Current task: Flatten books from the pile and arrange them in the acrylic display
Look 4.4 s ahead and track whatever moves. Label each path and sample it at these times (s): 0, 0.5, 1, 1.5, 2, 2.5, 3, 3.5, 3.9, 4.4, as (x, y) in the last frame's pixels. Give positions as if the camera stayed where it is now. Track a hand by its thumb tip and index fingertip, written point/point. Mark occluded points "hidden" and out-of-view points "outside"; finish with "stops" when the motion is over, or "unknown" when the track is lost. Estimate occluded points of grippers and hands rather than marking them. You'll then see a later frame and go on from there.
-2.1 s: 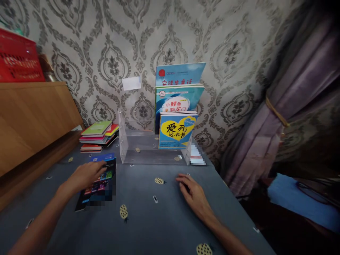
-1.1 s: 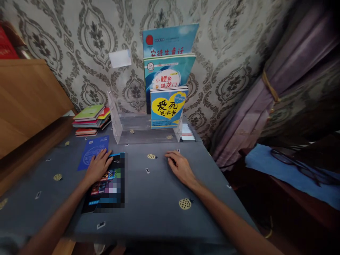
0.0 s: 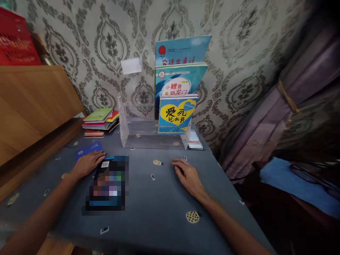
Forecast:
blue and black paperback with Earth cover: (107, 183) (107, 183) (111, 192) (153, 186) (168, 181) stops
thin translucent blue plastic sheet: (89, 153) (76, 151) (79, 152) stops
left hand: (103, 157)/(106, 154) (90, 146)/(90, 145) (112, 167)/(116, 158) (144, 161)/(147, 157) (160, 160)/(163, 156) (161, 163)/(166, 159) stops
right hand: (176, 167)/(170, 165) (176, 167)/(169, 165) (176, 168)/(168, 165) (173, 169)/(168, 165) (171, 172)/(167, 166) (167, 168)/(162, 159) (168, 169)/(168, 157) (169, 166)/(169, 155) (169, 166)/(170, 156) (175, 163)/(171, 156)

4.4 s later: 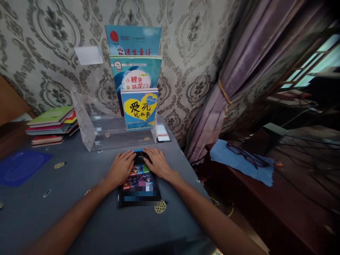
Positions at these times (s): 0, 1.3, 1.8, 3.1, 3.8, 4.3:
blue and black paperback with Earth cover: (138, 177) (121, 176) (120, 176) (119, 177) (122, 174) (128, 172)
left hand: (132, 161)/(136, 155) (146, 171)/(140, 161) (145, 172)/(140, 163) (138, 165)/(138, 163) (136, 162)/(135, 156) (136, 160)/(134, 157)
right hand: (144, 159)/(141, 151) (150, 150)/(148, 156) (148, 151)/(147, 159) (143, 159)/(142, 161) (146, 156)/(145, 147) (147, 155)/(144, 144)

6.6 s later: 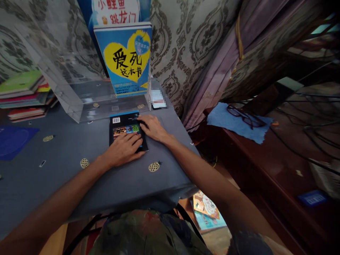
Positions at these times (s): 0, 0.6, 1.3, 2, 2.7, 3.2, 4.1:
blue and black paperback with Earth cover: (127, 134) (128, 133) (126, 135) (126, 136) (125, 136) (127, 134) (125, 141)
left hand: (145, 151)/(142, 141) (144, 149)/(142, 142) (140, 144)/(142, 142) (137, 153)/(137, 147) (137, 153)/(137, 147) (136, 152)/(136, 148) (134, 150)/(131, 152)
right hand: (141, 124)/(135, 120) (140, 125)/(135, 121) (148, 148)/(139, 142) (152, 149)/(143, 143) (150, 154)/(141, 151) (137, 137)/(133, 132) (137, 127)/(138, 123)

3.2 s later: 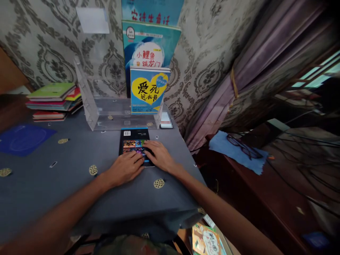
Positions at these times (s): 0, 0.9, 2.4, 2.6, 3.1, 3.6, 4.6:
blue and black paperback with Earth cover: (136, 147) (133, 153) (134, 155) (133, 156) (137, 169) (132, 191) (141, 143)
left hand: (143, 166)/(142, 162) (142, 163)/(137, 165) (129, 149)/(129, 144) (129, 150)/(129, 146) (130, 153)/(131, 148) (128, 166)/(133, 157) (114, 128)/(131, 126)
right hand: (144, 151)/(141, 146) (145, 142)/(146, 138) (147, 144)/(143, 139) (151, 152)/(147, 146) (141, 201)/(143, 167) (141, 216)/(136, 192) (159, 137)/(153, 149)

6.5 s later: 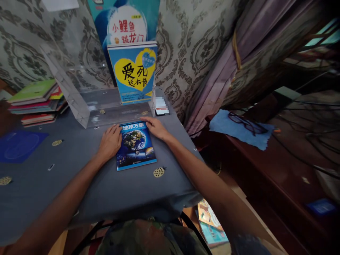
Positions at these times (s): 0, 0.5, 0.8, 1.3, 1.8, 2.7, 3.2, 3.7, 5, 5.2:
blue and black paperback with Earth cover: (135, 145) (134, 144) (134, 144) (134, 144) (133, 144) (133, 144) (133, 144) (133, 144) (125, 143) (124, 144)
left hand: (120, 134)/(124, 129) (136, 130)/(141, 125) (138, 131)/(143, 125) (137, 132)/(142, 125) (138, 131)/(143, 126) (150, 169)/(150, 156) (148, 163)/(149, 156) (149, 166)/(150, 158) (144, 147)/(139, 147) (145, 149)/(140, 147)
right hand: (146, 123)/(138, 118) (145, 120)/(139, 114) (145, 121)/(138, 115) (147, 132)/(139, 125) (147, 137)/(139, 133) (148, 142)/(141, 140) (156, 153)/(148, 149) (155, 160)/(147, 157) (162, 137)/(156, 135) (152, 144)/(147, 143)

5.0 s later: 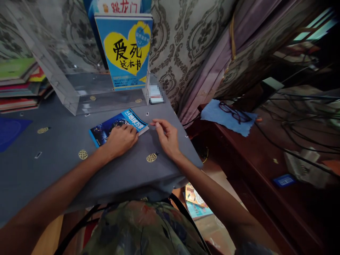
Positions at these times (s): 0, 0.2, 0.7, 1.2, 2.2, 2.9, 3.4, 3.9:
blue and black paperback with Earth cover: (118, 130) (117, 131) (125, 133) (131, 127) (130, 127) (127, 123) (131, 103) (146, 127)
left hand: (138, 134)/(133, 134) (139, 136)/(134, 134) (117, 127)/(112, 127) (120, 120)/(119, 116) (115, 114)/(113, 109) (106, 104)/(117, 111) (104, 103)/(122, 100) (124, 141)/(127, 119)
right hand: (156, 123)/(150, 121) (146, 131)/(141, 130) (139, 124)/(138, 120) (138, 115)/(135, 109) (135, 121)/(135, 114) (139, 115)/(137, 108) (150, 97)/(148, 91) (156, 115)/(148, 116)

